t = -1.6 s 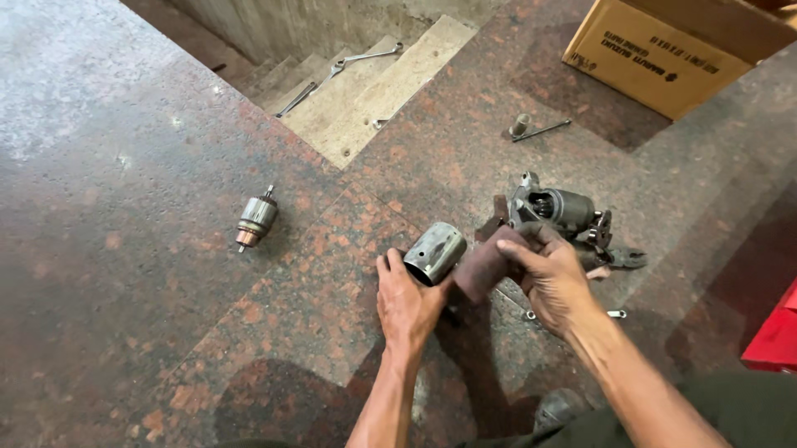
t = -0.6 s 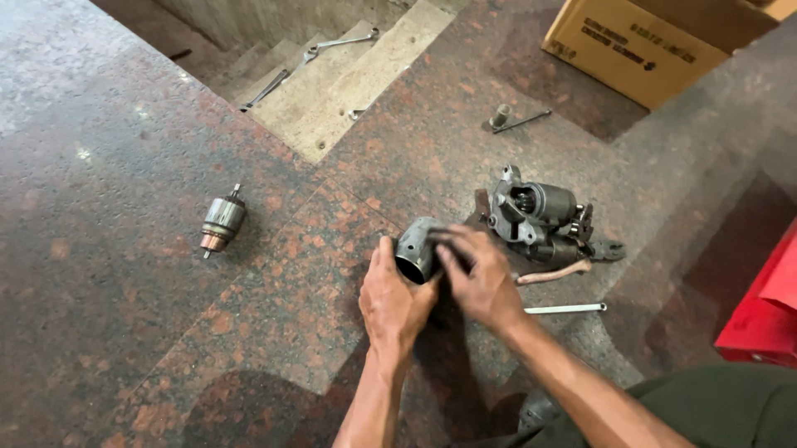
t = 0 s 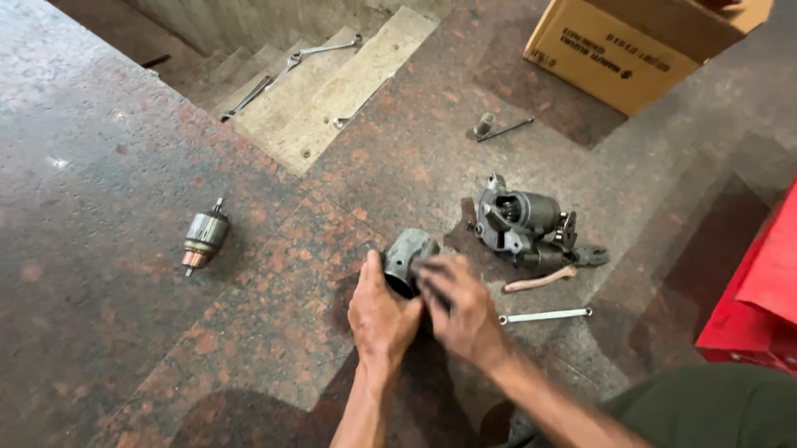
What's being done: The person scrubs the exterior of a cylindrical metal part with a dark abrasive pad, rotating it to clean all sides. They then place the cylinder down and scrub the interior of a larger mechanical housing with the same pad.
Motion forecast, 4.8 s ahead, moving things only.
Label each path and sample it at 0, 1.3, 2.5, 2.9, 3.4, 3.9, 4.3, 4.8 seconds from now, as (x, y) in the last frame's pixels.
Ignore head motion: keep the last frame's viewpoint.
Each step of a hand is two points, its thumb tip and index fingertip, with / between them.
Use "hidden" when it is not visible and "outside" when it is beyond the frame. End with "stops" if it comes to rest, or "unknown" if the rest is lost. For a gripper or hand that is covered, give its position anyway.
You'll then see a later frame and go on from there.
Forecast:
hollow metal cylinder: (408, 261) (380, 253) (408, 260) stops
dark abrasive pad: (431, 281) (457, 279) (432, 264) (433, 239) (432, 237) (428, 248) (438, 239) (430, 250)
left hand: (421, 276)/(374, 247) (400, 277)/(339, 245) (421, 283)/(378, 252) (424, 286)/(381, 262) (423, 286)/(384, 266) (420, 285)/(385, 263) (427, 283)/(383, 265) (418, 279)/(385, 263)
right hand: (427, 276)/(426, 258) (443, 291)/(450, 267) (413, 261)/(423, 249) (415, 244)/(434, 230) (413, 246)/(431, 244) (413, 251)/(427, 239) (423, 233)/(445, 216) (417, 250)/(433, 240)

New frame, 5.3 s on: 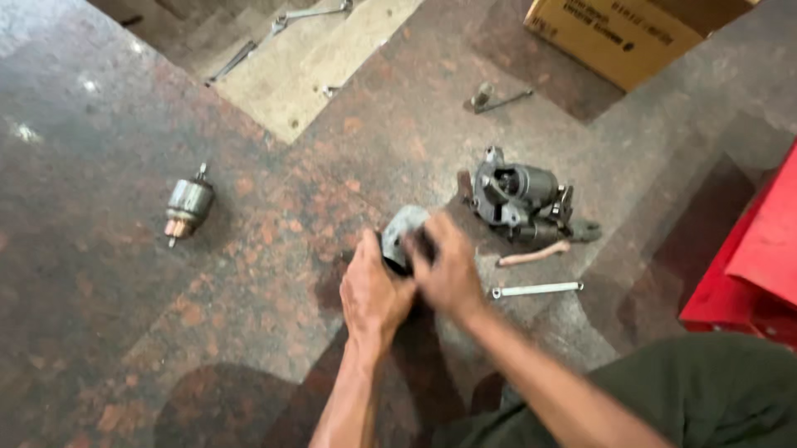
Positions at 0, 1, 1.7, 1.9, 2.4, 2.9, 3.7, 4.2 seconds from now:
hollow metal cylinder: (403, 238) (407, 237) (404, 235) (406, 237) (411, 242) (412, 242) (418, 246) (418, 243)
dark abrasive pad: (421, 244) (420, 252) (441, 208) (436, 208) (427, 248) (423, 252) (423, 255) (432, 252)
left hand: (416, 255)/(380, 232) (411, 254)/(381, 230) (433, 255)/(369, 217) (428, 263)/(377, 242) (423, 260)/(382, 241) (423, 262)/(386, 231) (424, 271)/(388, 230) (412, 257)/(390, 230)
right hand: (405, 231)/(415, 220) (409, 225)/(424, 218) (425, 203)/(439, 200) (419, 206)/(433, 200) (410, 236)/(425, 222) (410, 230)/(420, 214) (408, 235)/(422, 216) (416, 226)/(434, 204)

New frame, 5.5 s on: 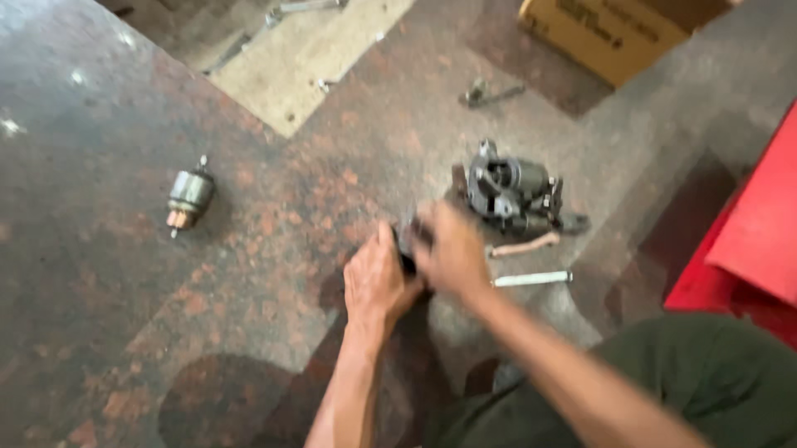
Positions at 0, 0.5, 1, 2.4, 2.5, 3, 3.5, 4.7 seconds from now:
hollow metal cylinder: (411, 243) (407, 226) (406, 227) (420, 231) (413, 234) (420, 235) (398, 232) (417, 232)
dark abrasive pad: (421, 234) (450, 213) (439, 195) (429, 231) (434, 192) (443, 181) (435, 221) (398, 227)
left hand: (418, 257)/(392, 229) (433, 251)/(369, 221) (426, 254)/(376, 220) (419, 254)/(393, 205) (422, 260)/(395, 218) (421, 267)/(394, 214) (404, 263)/(375, 222) (387, 228)/(384, 207)
right hand: (408, 216)/(419, 198) (439, 202)/(446, 199) (422, 193)/(433, 185) (421, 213)/(434, 209) (422, 189)/(436, 187) (436, 179)/(449, 172) (432, 205)/(439, 189) (400, 260)/(400, 222)

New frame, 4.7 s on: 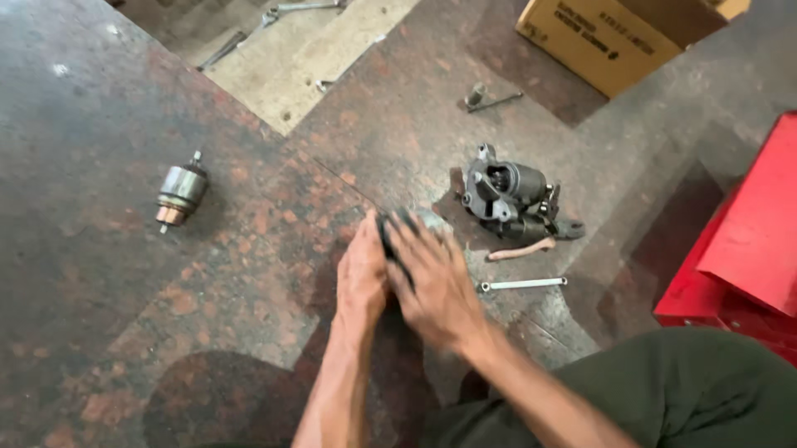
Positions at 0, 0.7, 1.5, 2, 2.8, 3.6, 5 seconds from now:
hollow metal cylinder: (415, 236) (415, 229) (418, 241) (403, 229) (398, 220) stops
dark abrasive pad: (396, 233) (410, 223) (416, 237) (426, 218) (417, 221) (441, 185) (418, 219)
left hand: (384, 233)/(382, 211) (392, 250)/(382, 212) (388, 235)/(380, 209) (394, 250)/(375, 216) (407, 246)/(368, 211) (418, 236)/(361, 212) (403, 237)/(371, 207)
right hand: (397, 266)/(398, 228) (396, 241)/(402, 204) (398, 270)/(413, 220) (423, 240)/(421, 210) (413, 237)/(409, 209) (450, 204)/(443, 191) (410, 247)/(403, 209)

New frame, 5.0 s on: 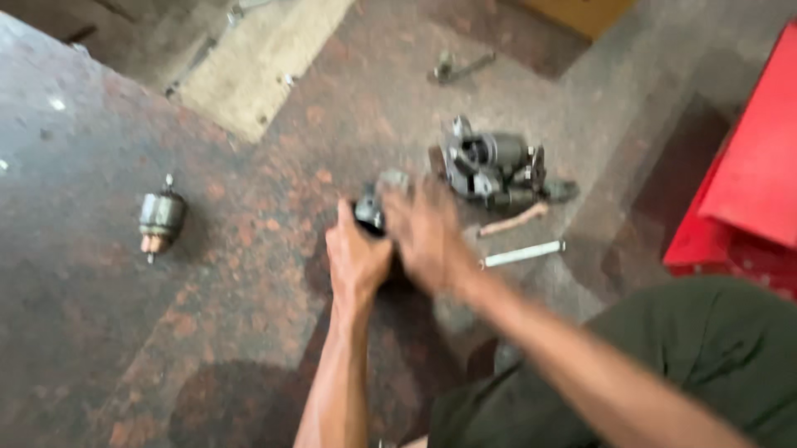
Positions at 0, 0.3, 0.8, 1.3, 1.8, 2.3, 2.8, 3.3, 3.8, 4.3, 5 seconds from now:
dark abrasive pad: (396, 205) (381, 205) (397, 197) (395, 181) (436, 168) (450, 190) (431, 190) (402, 186) (400, 216) (397, 218) (402, 178)
left hand: (387, 224)/(353, 198) (390, 206)/(356, 189) (392, 222)/(353, 199) (390, 226)/(355, 207) (398, 225)/(329, 207) (396, 221)/(349, 204) (408, 220)/(361, 205) (402, 223)/(355, 200) (397, 218)/(360, 189) (394, 223)/(347, 184) (401, 244)/(345, 206)
right hand: (391, 233)/(380, 196) (387, 229)/(377, 199) (393, 227)/(385, 196) (392, 218)/(385, 189) (441, 163)/(443, 157) (440, 186)/(451, 169) (426, 192)/(425, 168) (395, 200)/(390, 180) (394, 208)/(390, 189) (394, 221)/(385, 196) (398, 210)/(390, 193)

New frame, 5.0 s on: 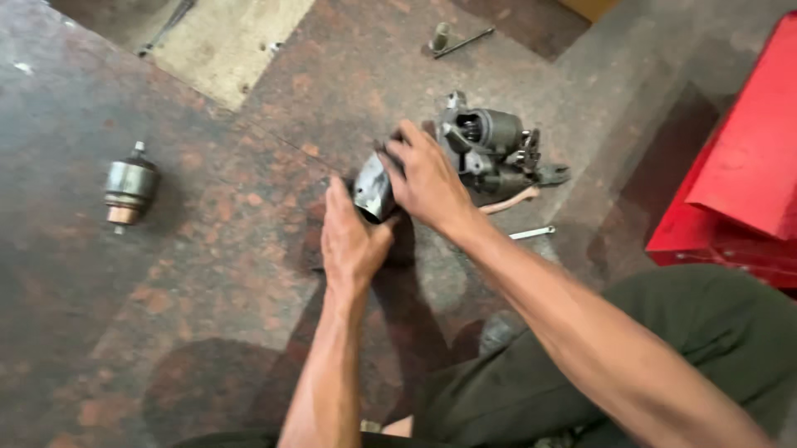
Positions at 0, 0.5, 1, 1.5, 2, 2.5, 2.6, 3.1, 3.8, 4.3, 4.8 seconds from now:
dark abrasive pad: (392, 158) (390, 164) (396, 190) (392, 207) (406, 162) (395, 173) (399, 163) (398, 160) (386, 210) (402, 141) (401, 162)
left hand: (391, 227)/(334, 186) (392, 222)/(336, 182) (395, 223)/(336, 176) (386, 206)/(342, 167) (397, 203)/(340, 176) (392, 212)/(356, 173) (398, 210)/(361, 180) (397, 219)/(362, 187) (389, 203)/(355, 166) (396, 213)/(345, 182) (355, 175)/(331, 188)
right hand: (389, 191)/(380, 173) (382, 169)/(383, 157) (383, 176)/(383, 157) (390, 193)/(376, 165) (400, 162)/(403, 154) (381, 166)/(381, 156) (390, 180)/(385, 171) (388, 171)/(391, 163) (380, 188)/(380, 178) (400, 142)/(403, 134) (389, 161)/(390, 150)

